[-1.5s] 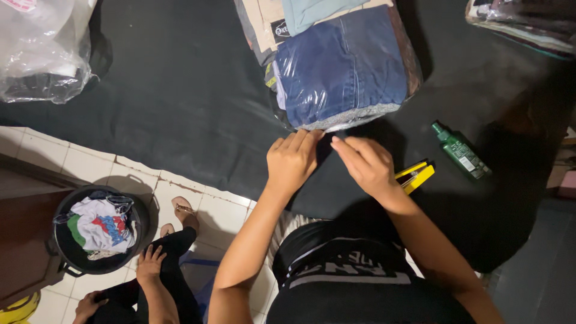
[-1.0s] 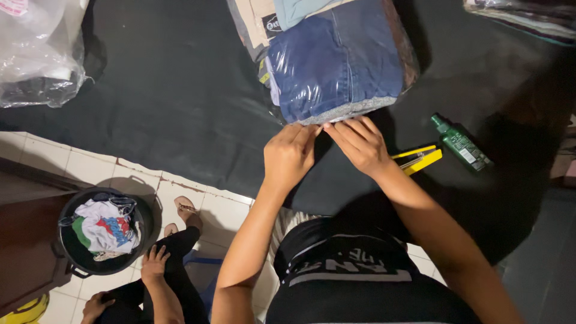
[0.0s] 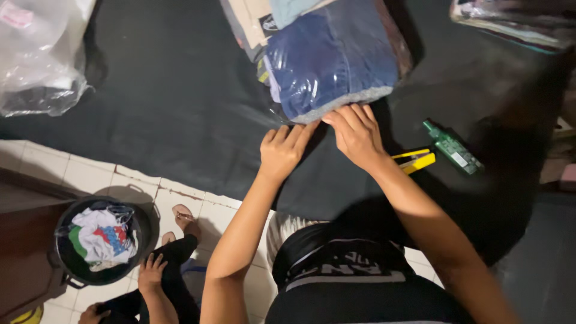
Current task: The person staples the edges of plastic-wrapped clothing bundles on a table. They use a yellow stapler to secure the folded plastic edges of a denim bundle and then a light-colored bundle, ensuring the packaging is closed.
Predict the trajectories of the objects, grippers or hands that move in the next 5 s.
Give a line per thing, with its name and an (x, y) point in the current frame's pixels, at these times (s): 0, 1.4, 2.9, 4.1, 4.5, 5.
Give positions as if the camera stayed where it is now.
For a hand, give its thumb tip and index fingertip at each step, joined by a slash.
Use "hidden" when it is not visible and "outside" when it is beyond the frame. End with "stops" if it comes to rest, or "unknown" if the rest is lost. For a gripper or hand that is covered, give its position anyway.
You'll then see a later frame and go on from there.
yellow stapler: (414, 161) (333, 145) (334, 140) (320, 141) stops
left hand: (304, 130)/(313, 116) (317, 131)/(318, 120) (299, 139)/(311, 117) (302, 136)/(312, 120) (313, 134)/(312, 125) (309, 127)/(297, 125)
right hand: (329, 119)/(327, 115) (345, 129)/(332, 126) (338, 117)/(329, 121) (336, 122)/(323, 124) (335, 122)/(323, 125) (336, 129)/(322, 123)

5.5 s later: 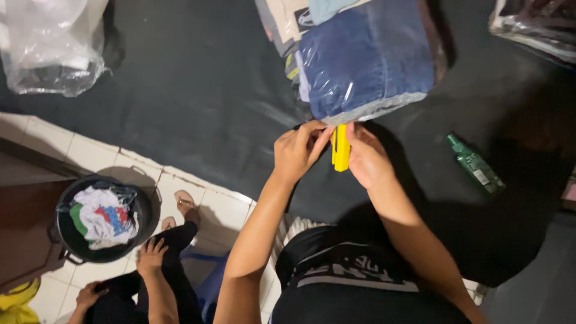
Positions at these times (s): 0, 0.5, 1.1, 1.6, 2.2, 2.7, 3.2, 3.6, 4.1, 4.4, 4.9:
plastic-wrapped clothing bundle: (353, 51) (361, 61) (355, 59) (347, 40) (377, 3) (369, 29) (372, 24) (386, 14) (377, 11) (378, 8) (378, 16)
yellow stapler: (340, 148) (351, 151) (350, 148) (416, 138) (439, 145) stops
left hand: (331, 129)/(320, 124) (333, 129)/(323, 124) (334, 131)/(320, 125) (282, 98)/(275, 89) (355, 106)/(346, 73) (313, 94)/(269, 61) (331, 132)/(306, 106) (329, 114)/(299, 71) (311, 129)/(281, 94) (296, 134)/(282, 118) (293, 134)/(290, 125)
right hand: (353, 126)/(341, 121) (370, 132)/(348, 131) (362, 127)/(348, 124) (398, 138)/(420, 116) (364, 124)/(420, 88) (369, 127)/(402, 92) (416, 94)/(457, 50) (376, 119)/(415, 75) (349, 131)/(382, 74) (323, 119)/(324, 80) (316, 117)/(320, 77)

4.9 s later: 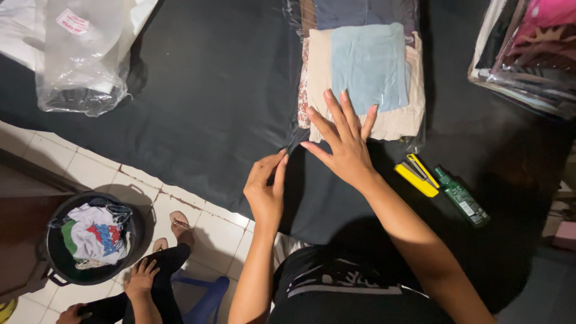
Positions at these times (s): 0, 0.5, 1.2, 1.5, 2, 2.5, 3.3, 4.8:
plastic-wrapped clothing bundle: (358, 61) (358, 68) (359, 63) (358, 67) (360, 69) (355, 75) stops
left hand: (283, 160)/(281, 151) (291, 157)/(276, 144) (291, 160)/(288, 153) (303, 156)/(301, 150) (304, 154)/(303, 148) (303, 150)/(302, 144) (308, 154)/(305, 143) (306, 150)/(308, 144)
right hand: (305, 144)/(309, 110) (304, 140)/(308, 109) (303, 138)/(306, 109) (303, 136)/(305, 109) (305, 142)/(305, 105) (312, 153)/(315, 141) (312, 145)/(310, 140) (320, 146)/(318, 141)

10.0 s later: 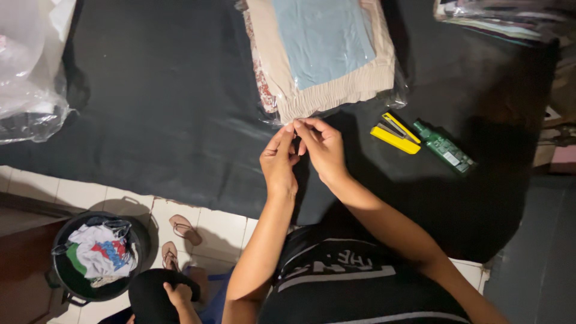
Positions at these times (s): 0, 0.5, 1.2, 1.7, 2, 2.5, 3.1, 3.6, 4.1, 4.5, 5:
yellow stapler: (396, 133) (396, 133) (395, 123) (333, 151) (322, 154) (325, 149) stops
left hand: (288, 129)/(292, 125) (290, 130)/(292, 124) (292, 132)/(295, 130) (293, 132)/(297, 130) stops
right hand: (297, 126)/(294, 124) (298, 124)/(300, 125) (376, 133)/(400, 110) (329, 153)/(332, 125) (321, 134)/(309, 127) (310, 130)/(307, 126) (309, 129)/(306, 125) (306, 130)/(303, 125) (306, 127)/(304, 124) stops

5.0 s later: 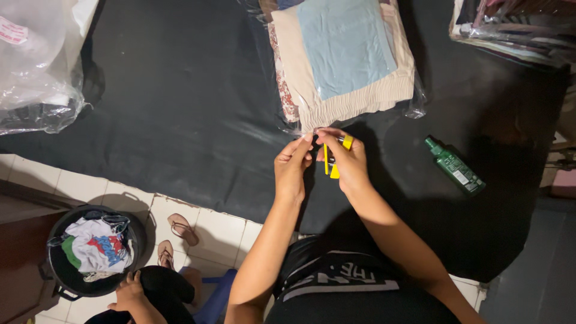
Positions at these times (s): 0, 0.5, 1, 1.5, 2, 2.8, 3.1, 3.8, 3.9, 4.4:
yellow stapler: (336, 157) (336, 157) (334, 155) (333, 156) (335, 157) (333, 158) (333, 157) (332, 159) (332, 159) (326, 163)
left hand: (308, 139)/(311, 137) (307, 137)/(312, 135) (309, 137)/(315, 136) (308, 138)/(317, 138) (309, 136)/(314, 142) (311, 141)/(315, 144) (314, 148)/(315, 142) (311, 139)/(315, 136) stops
right hand: (322, 135)/(318, 132) (321, 135)/(318, 132) (321, 133)/(317, 132) (318, 136)/(318, 130) (322, 138)/(318, 133) (321, 138)/(318, 137) (321, 136)/(318, 134) (319, 137)/(316, 134) (319, 137)/(316, 135) (338, 145)/(319, 137)

